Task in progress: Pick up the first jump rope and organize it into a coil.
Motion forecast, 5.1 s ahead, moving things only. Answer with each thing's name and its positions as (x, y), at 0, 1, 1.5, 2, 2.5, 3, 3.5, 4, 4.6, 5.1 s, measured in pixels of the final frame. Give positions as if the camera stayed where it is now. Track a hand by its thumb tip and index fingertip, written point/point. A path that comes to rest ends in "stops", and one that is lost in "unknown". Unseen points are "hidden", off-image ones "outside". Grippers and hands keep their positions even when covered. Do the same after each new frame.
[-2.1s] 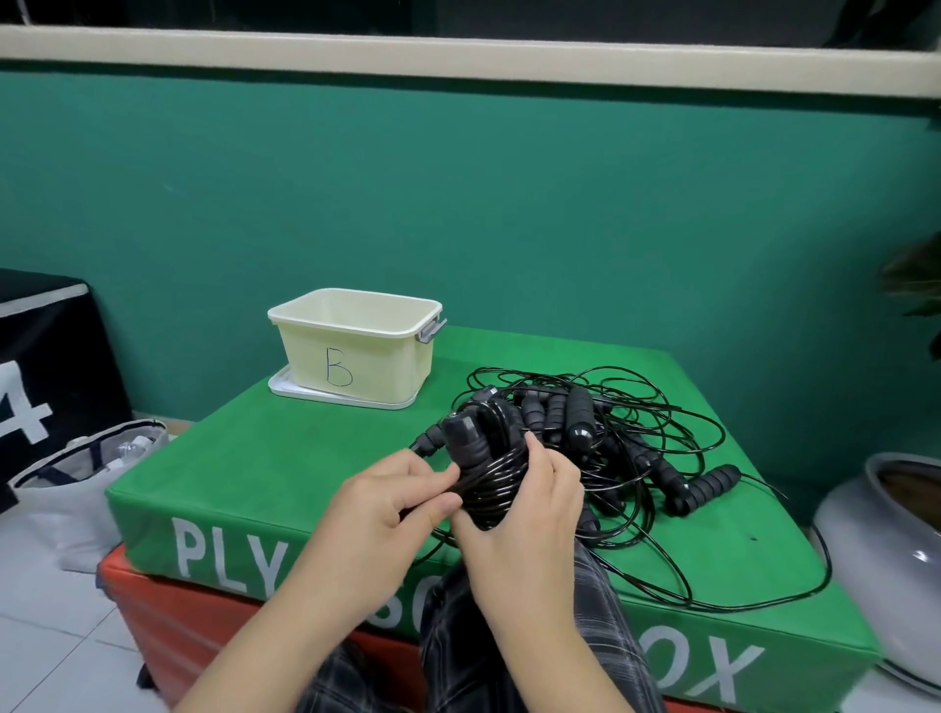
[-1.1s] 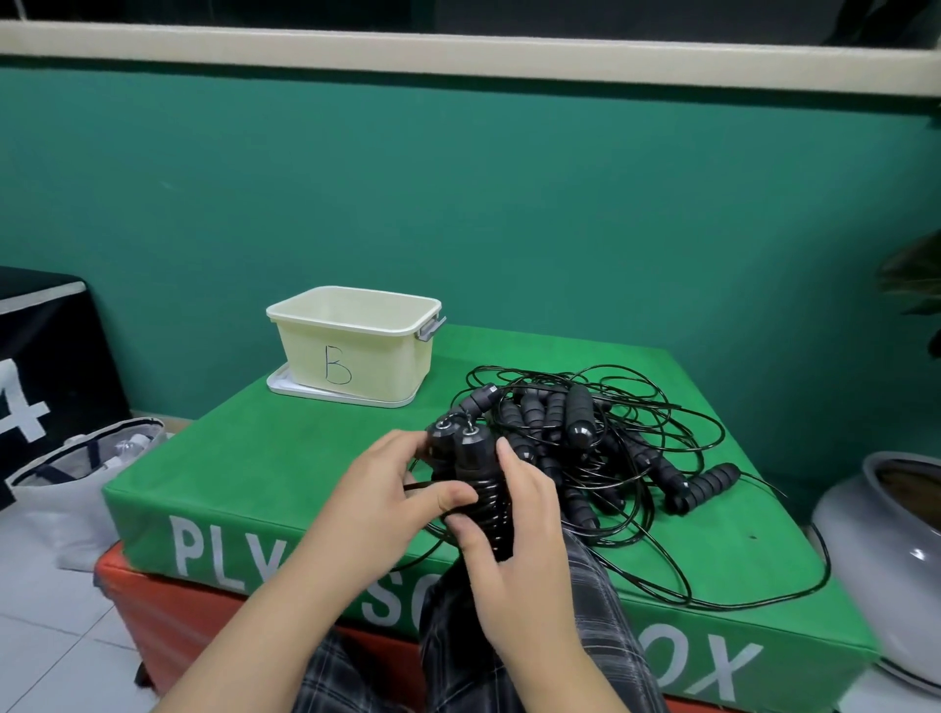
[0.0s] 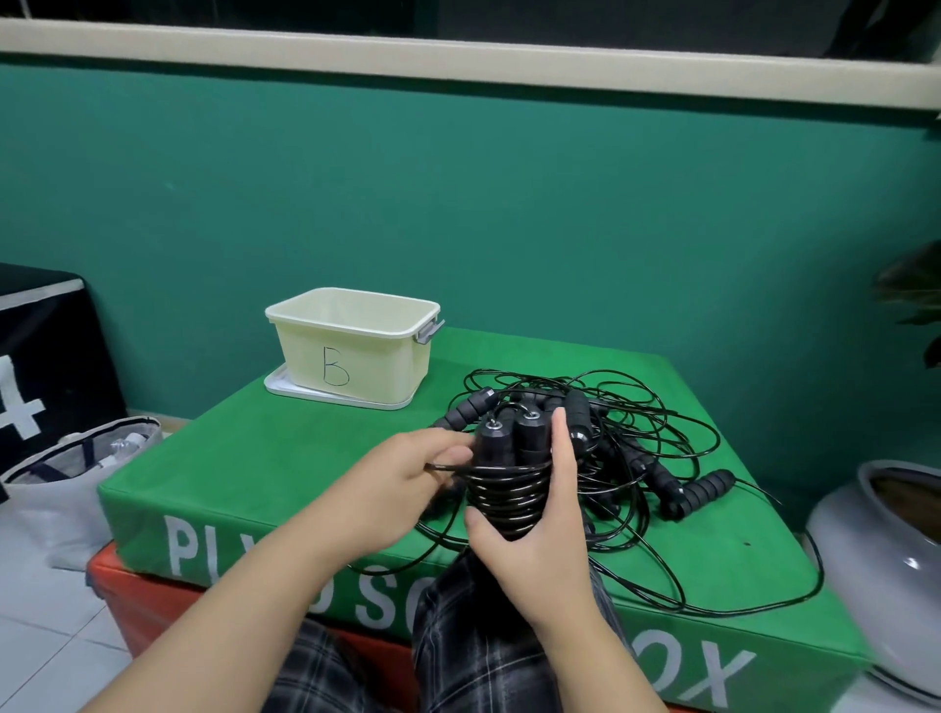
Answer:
black jump rope with foam handles: (510, 478) (534, 473) (543, 492) (553, 515) (553, 523) (541, 560) (542, 553) (575, 553) (568, 585) (572, 596)
left hand: (463, 455)/(507, 454) (543, 480)/(526, 460) (577, 478)/(539, 427) (582, 513)/(551, 427) (591, 501)/(556, 429) (562, 505)/(561, 486) (561, 498)/(532, 473) (562, 518)/(556, 467) (574, 507)/(587, 504) (586, 524)/(598, 532)
right hand: (461, 517)/(549, 404) (542, 471)/(562, 437) (592, 463)/(570, 448) (632, 442)/(592, 462) (636, 435)/(601, 448) (583, 492)/(559, 499) (570, 539)/(596, 468) (574, 515)/(590, 484) (579, 517)/(598, 504) (591, 540)/(612, 547)

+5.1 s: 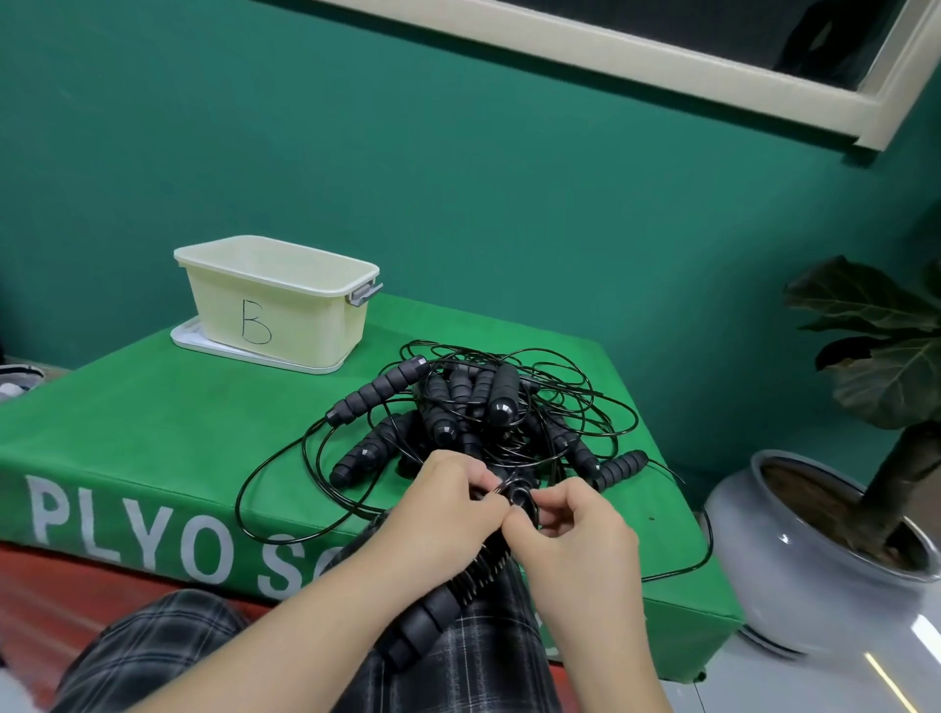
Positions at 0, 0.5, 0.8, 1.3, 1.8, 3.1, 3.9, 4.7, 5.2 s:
black jump rope with foam handles: (478, 566) (492, 556) (484, 555) (461, 482) (453, 513) (426, 479) (416, 469) (431, 449) (429, 443)
left hand: (500, 495)/(511, 503) (490, 487)/(501, 479) (484, 476)/(491, 468) (488, 465)/(486, 453) (463, 469)/(475, 455) (423, 441)/(417, 438) (402, 437)/(409, 434) (401, 423)/(390, 433) (406, 417)/(399, 428)
right hand: (503, 511)/(522, 518) (502, 500)/(511, 487) (493, 483)/(486, 463) (495, 473)/(495, 428) (485, 484)/(480, 451) (427, 477)/(481, 419) (435, 479)/(421, 436) (382, 461)/(448, 405) (378, 457)/(454, 373)

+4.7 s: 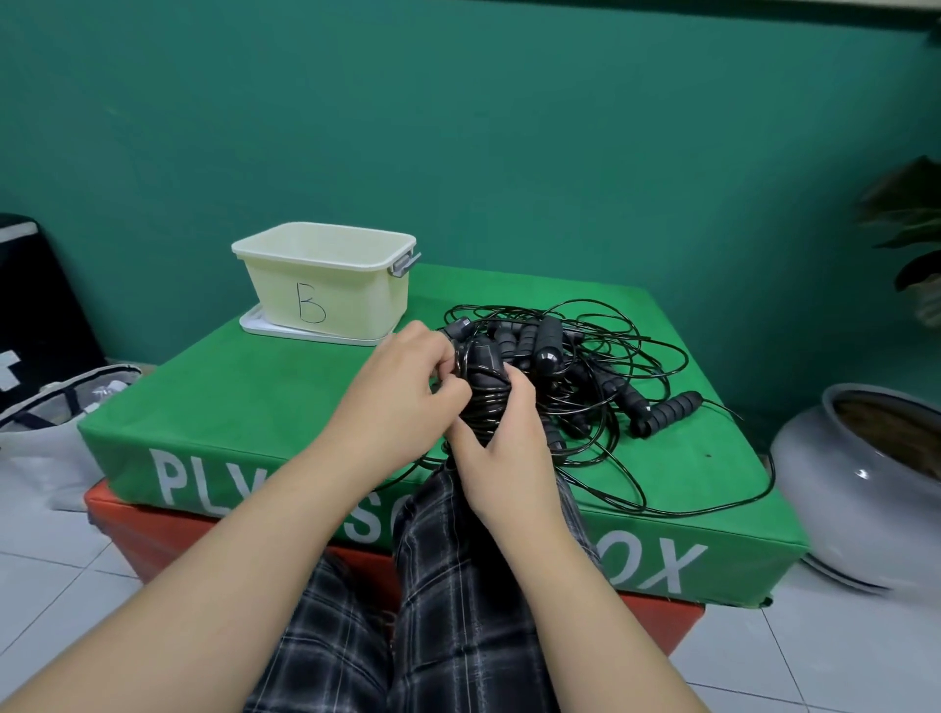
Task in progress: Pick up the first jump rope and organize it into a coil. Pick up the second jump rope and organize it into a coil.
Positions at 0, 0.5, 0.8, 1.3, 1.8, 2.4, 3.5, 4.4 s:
black jump rope with foam handles: (482, 397) (479, 393) (478, 401) (478, 386) (449, 371) (441, 388) (313, 361) (333, 341)
left hand: (453, 375)/(444, 383) (456, 370)/(451, 379) (472, 369)/(468, 376) (457, 356)/(433, 377) (430, 371)/(406, 397) (441, 367)/(398, 413) (275, 325)/(278, 335) (308, 300)/(311, 315)
right hand: (439, 410)/(494, 356) (436, 407)/(497, 325) (447, 414)/(474, 344) (441, 400)/(523, 319) (423, 406)/(467, 385) (409, 416)/(458, 385) (375, 350)/(387, 324) (376, 342)/(381, 314)

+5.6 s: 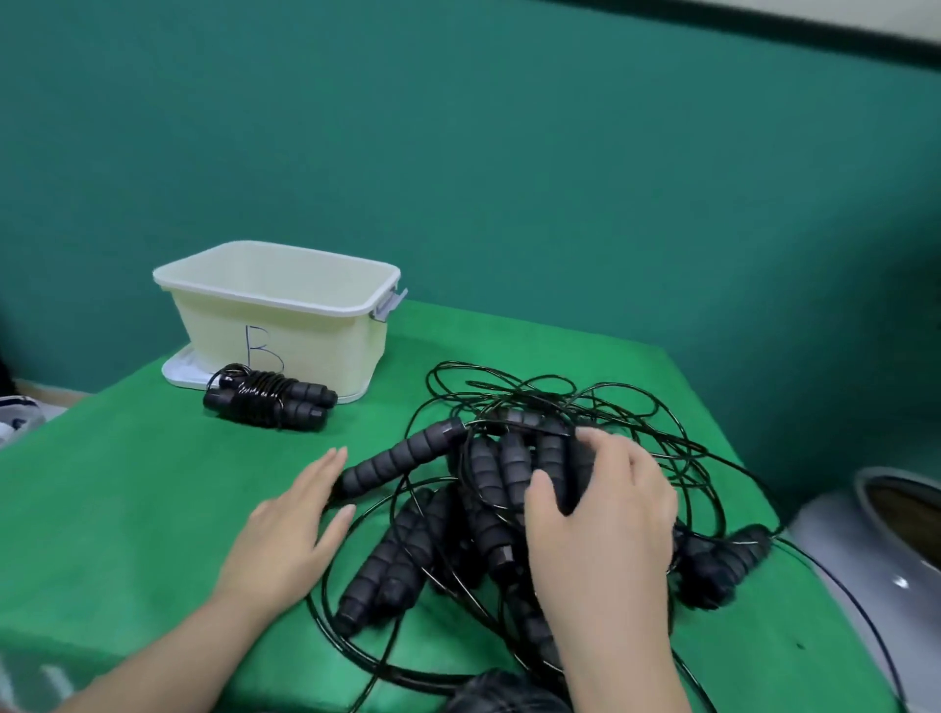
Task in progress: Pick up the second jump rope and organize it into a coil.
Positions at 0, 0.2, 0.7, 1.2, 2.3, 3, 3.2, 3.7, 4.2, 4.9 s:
black jump rope with foam handles: (404, 457) (583, 483) (483, 487) (448, 460) (306, 300) outside (53, 171) (482, 256) outside outside
left hand: (353, 506)/(346, 446) (360, 507)/(361, 467) (385, 495)/(378, 447) (449, 456)/(470, 409) (328, 158)/(444, 15) unknown
right hand: (541, 467)/(580, 422) (531, 497)/(616, 457) (492, 493)/(528, 427) (467, 496)/(518, 406) (555, 213)/(612, 254) (940, 249)/outside (940, 221)/outside unknown

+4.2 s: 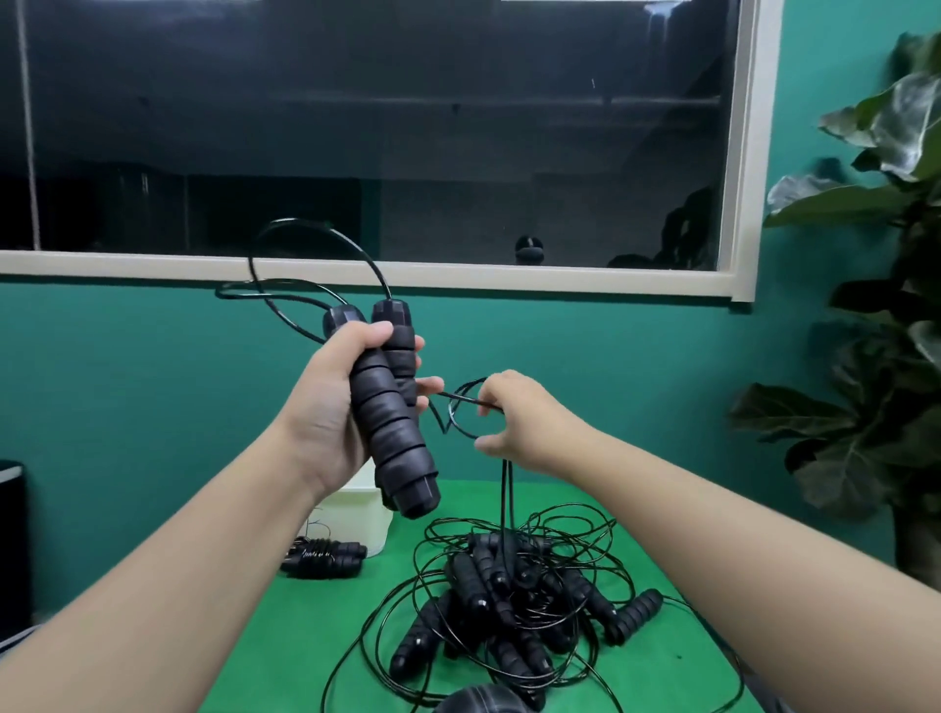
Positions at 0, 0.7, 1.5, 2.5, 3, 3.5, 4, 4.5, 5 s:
black jump rope with foam handles: (387, 409) (275, 391) (300, 466) (449, 625) (489, 666) (481, 678) (470, 684) outside outside
left hand: (394, 327)/(426, 341) (276, 320)/(281, 325) (325, 401)/(322, 401) (458, 605)/(463, 585) (521, 662)/(493, 638) (507, 670)/(499, 616) (463, 597)/(441, 656) (460, 653)/(437, 691) (426, 653)/(464, 655)
right hand: (473, 442)/(478, 413) (572, 468)/(587, 486) (538, 335)/(514, 330) (468, 581)/(451, 561) (492, 704)/(490, 638) outside/(485, 656) outside/(463, 671) outside outside

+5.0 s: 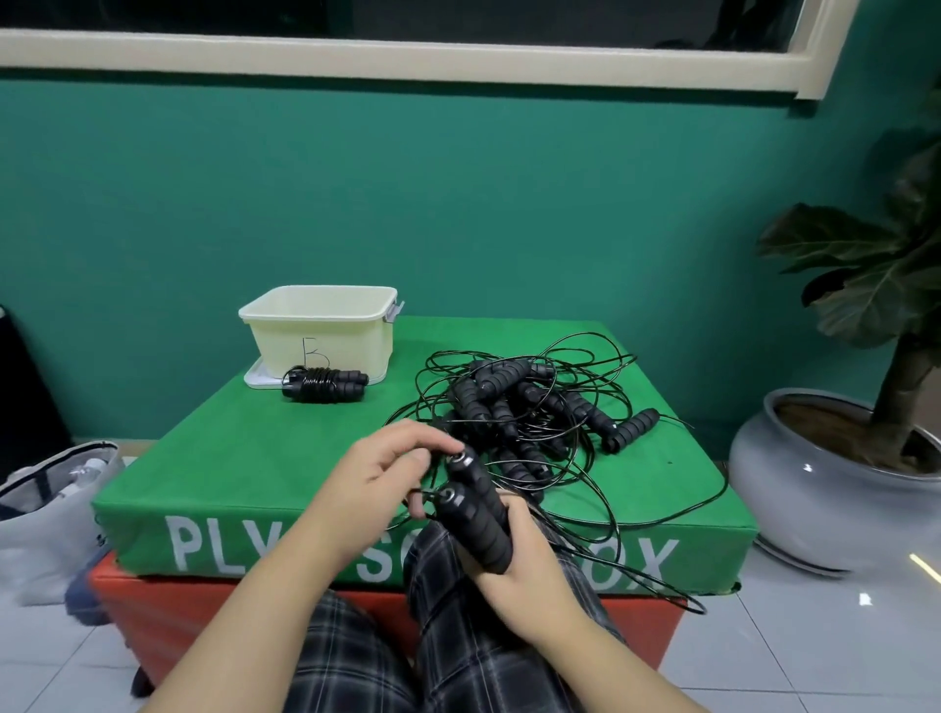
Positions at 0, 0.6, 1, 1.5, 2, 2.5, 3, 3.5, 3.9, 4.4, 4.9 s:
black jump rope with foam handles: (473, 512) (505, 478) (502, 466) (492, 459) (552, 366) (582, 378) (556, 387) (443, 477) (414, 415) (390, 395) (384, 453)
left hand: (430, 454)/(471, 456) (536, 504)/(516, 432) (530, 464)/(507, 412) (483, 421)/(454, 435) (430, 350)/(456, 349) (509, 437)/(546, 398) (367, 340)/(336, 375) (423, 363)/(425, 402) (451, 397)/(448, 427) (376, 459)/(398, 460) (387, 512)/(401, 486)
right hand: (467, 551)/(473, 508) (468, 521)/(490, 467) (461, 520)/(485, 469) (458, 506)/(472, 476) (519, 409)/(538, 397) (521, 370)/(521, 377) (537, 421)/(525, 380) (505, 533)/(493, 463) (447, 424)/(463, 390) (401, 431)/(413, 408) (396, 486)/(417, 446)

